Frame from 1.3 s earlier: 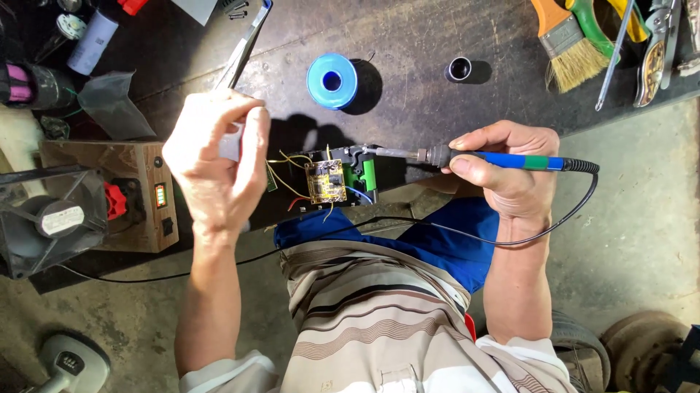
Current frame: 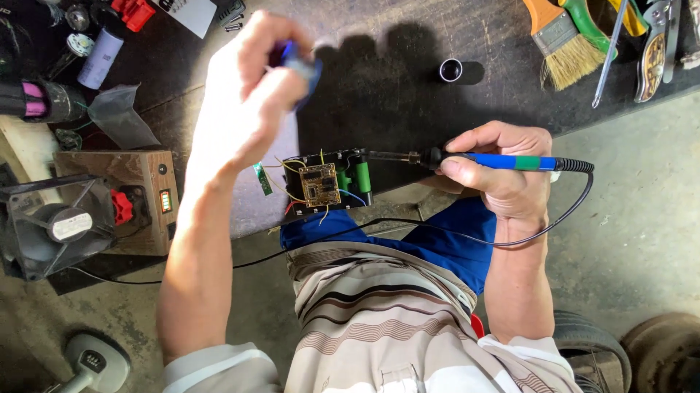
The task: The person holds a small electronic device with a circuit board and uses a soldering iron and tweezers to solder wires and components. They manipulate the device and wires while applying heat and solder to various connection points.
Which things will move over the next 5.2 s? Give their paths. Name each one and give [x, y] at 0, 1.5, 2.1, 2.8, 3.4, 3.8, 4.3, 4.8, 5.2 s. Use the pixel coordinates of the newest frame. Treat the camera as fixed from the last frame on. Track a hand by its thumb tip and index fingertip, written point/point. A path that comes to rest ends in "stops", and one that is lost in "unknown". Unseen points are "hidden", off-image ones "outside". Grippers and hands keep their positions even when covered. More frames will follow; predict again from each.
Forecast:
blue solder spool: [299, 74] hidden hidden hidden hidden [295, 68] [317, 78] stops
metal tweezers with blue end: [242, 64] [242, 64] [242, 64] [242, 64] [242, 64] [243, 62] [245, 59] [208, 85] [254, 176]
left hand: [301, 82]/[308, 63] [335, 151]/[344, 183] [342, 154]/[341, 186] [345, 153]/[344, 186] [340, 153]/[337, 175] [323, 65]/[316, 61] [245, 80]/[219, 56] [258, 116]/[208, 75] [306, 176]/[319, 140]

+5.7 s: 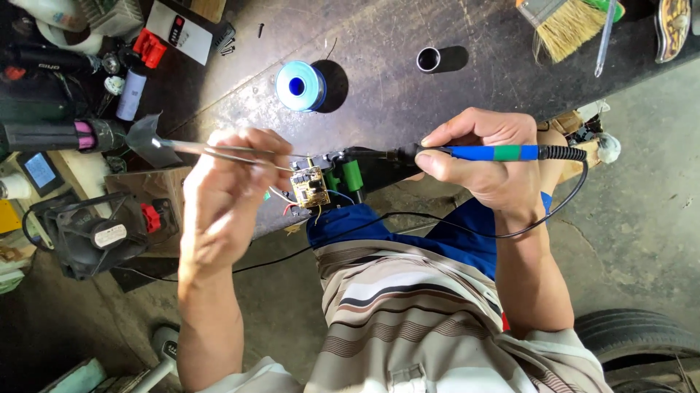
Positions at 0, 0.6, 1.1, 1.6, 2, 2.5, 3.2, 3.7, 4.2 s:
metal tweezers with blue end: [224, 154] [287, 195] [308, 230] [327, 240] [334, 241] stops
left hand: [266, 163]/[280, 151] [309, 182]/[319, 166] [324, 199]/[332, 190] [338, 206]/[343, 200] [343, 205]/[347, 202] [343, 204]/[348, 201] [344, 209]/[348, 203] stops

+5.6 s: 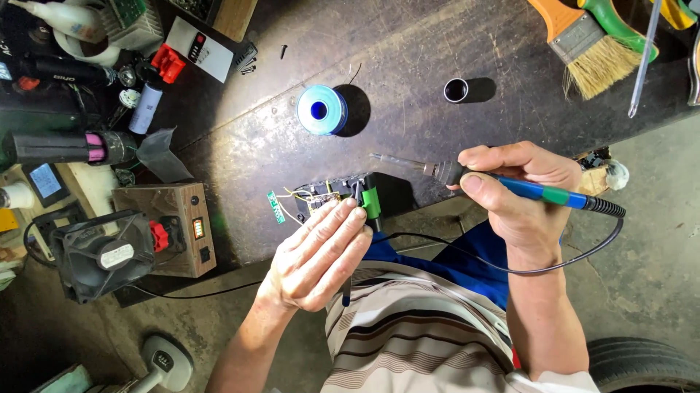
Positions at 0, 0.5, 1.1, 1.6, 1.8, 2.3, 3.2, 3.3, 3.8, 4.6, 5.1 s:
metal tweezers with blue end: [348, 278] [347, 280] [346, 281] [344, 287] [344, 289] [344, 288] [345, 288] [346, 288] [345, 286] [344, 290] [230, 302]
left hand: [360, 249]/[370, 234] [358, 252]/[369, 234] [356, 250]/[367, 234] [346, 265]/[370, 243] [345, 266]/[371, 243] [345, 264]/[371, 243] [347, 263]/[371, 242] [346, 263]/[371, 242] [346, 264]/[370, 243] [350, 264]/[369, 246] [246, 291]/[242, 271]
right hand: [467, 175]/[474, 158] [467, 176]/[475, 161] [468, 173]/[474, 159] [468, 173]/[476, 163] [467, 173]/[476, 165] [469, 172]/[477, 163] [472, 173]/[480, 163] [472, 171]/[480, 162] [471, 170]/[479, 160] [479, 168]/[487, 158] [521, 216]/[514, 192]

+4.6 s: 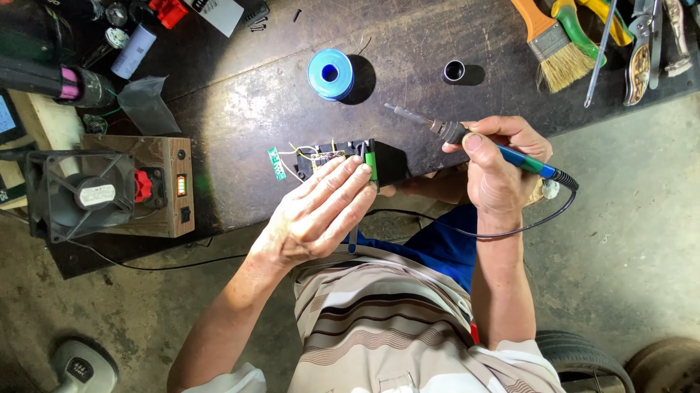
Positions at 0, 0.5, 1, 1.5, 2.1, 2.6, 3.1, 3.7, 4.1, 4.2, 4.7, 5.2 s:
blue soldering iron: [486, 145] [486, 151] [428, 178] [423, 113] [428, 178] [461, 149] [445, 146] [506, 132] [422, 88] [392, 82] [349, 87] [356, 86]
metal tweezers with blue end: [353, 231] [236, 241] [265, 120] [253, 215] [269, 210] [261, 224] [239, 168] [267, 142] [273, 150] [273, 149] [281, 146] [279, 135]
battery pack with circuit board and wires: [337, 163] [337, 163] [339, 171] [329, 153] [332, 154] [347, 154] [356, 153] stops
left hand: [362, 205]/[378, 192] [253, 231]/[249, 211] [270, 119]/[289, 128] [225, 214]/[255, 201] [237, 207]/[262, 199] [231, 229]/[256, 207] [229, 169]/[235, 161] [276, 145]/[267, 138] [276, 151]/[267, 147] [279, 149]/[268, 145] [285, 148]/[275, 144] [279, 136]/[272, 132]
right hand: [469, 138]/[475, 132] [503, 179]/[497, 159] [374, 199]/[417, 190] [373, 127]/[409, 111] [415, 204]/[424, 185] [385, 217]/[451, 158] [377, 194]/[429, 164] [442, 182]/[492, 150] [382, 115]/[408, 104] [360, 107]/[382, 94] [325, 121]/[333, 96] [330, 111]/[338, 91]

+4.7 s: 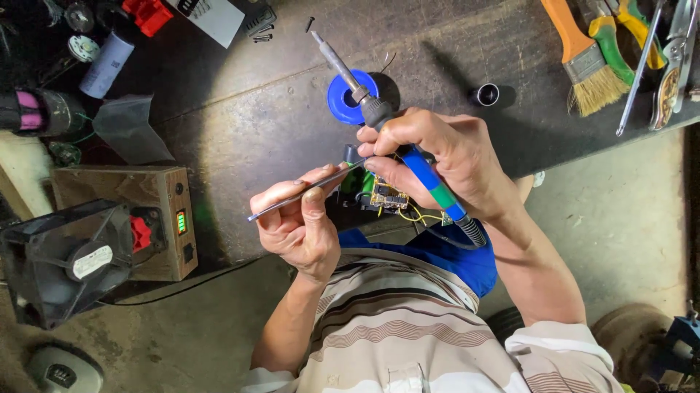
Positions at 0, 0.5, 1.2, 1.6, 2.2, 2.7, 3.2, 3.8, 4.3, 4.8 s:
blue soldering iron: [394, 133] [399, 130] [407, 129] [407, 130] [539, 133] [543, 134] [553, 154] [556, 157] [554, 157] [536, 159]
metal tweezers with blue end: [306, 190] [300, 174] [301, 177] [301, 176] [301, 173] [288, 168] [296, 164] [291, 159] [300, 164] [318, 182]
left hand: [311, 191]/[300, 188] [302, 176]/[292, 171] [307, 180]/[296, 175] [306, 179]/[297, 176] [309, 176]/[296, 172] [301, 171]/[287, 163] [306, 168]/[292, 161] [299, 161]/[285, 155] [308, 166]/[293, 160] [326, 180]/[319, 187]
right hand: [362, 168]/[378, 147] [366, 154]/[381, 138] [367, 155]/[388, 135] [368, 153]/[388, 137] [574, 132]/[532, 116] [531, 128]/[523, 117] [544, 147]/[539, 134] [549, 150]/[545, 136] [548, 149]/[540, 139] [511, 159]/[520, 137]

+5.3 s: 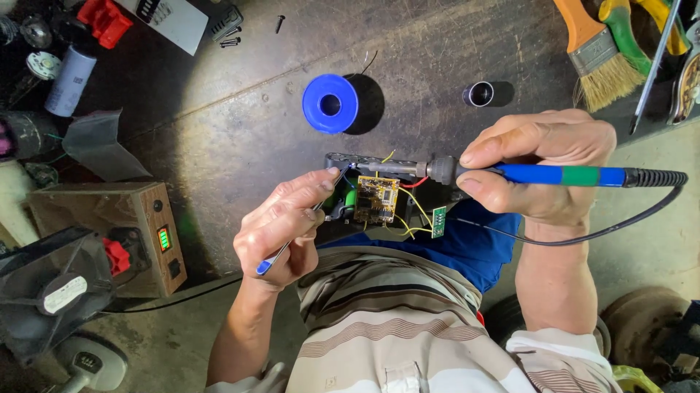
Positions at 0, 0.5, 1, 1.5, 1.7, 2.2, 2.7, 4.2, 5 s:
blue soldering iron: [509, 172] [499, 162] [501, 161] [499, 163] [500, 164] [501, 168] [510, 169] [517, 167] [502, 172]
right hand: [458, 173]/[472, 157] [447, 161]/[459, 147] [454, 154]/[457, 145] [451, 154]/[454, 147] [452, 155]/[454, 147] [447, 157]/[454, 151] [456, 155]/[463, 150] [468, 153]/[469, 146] [452, 161]/[457, 154]

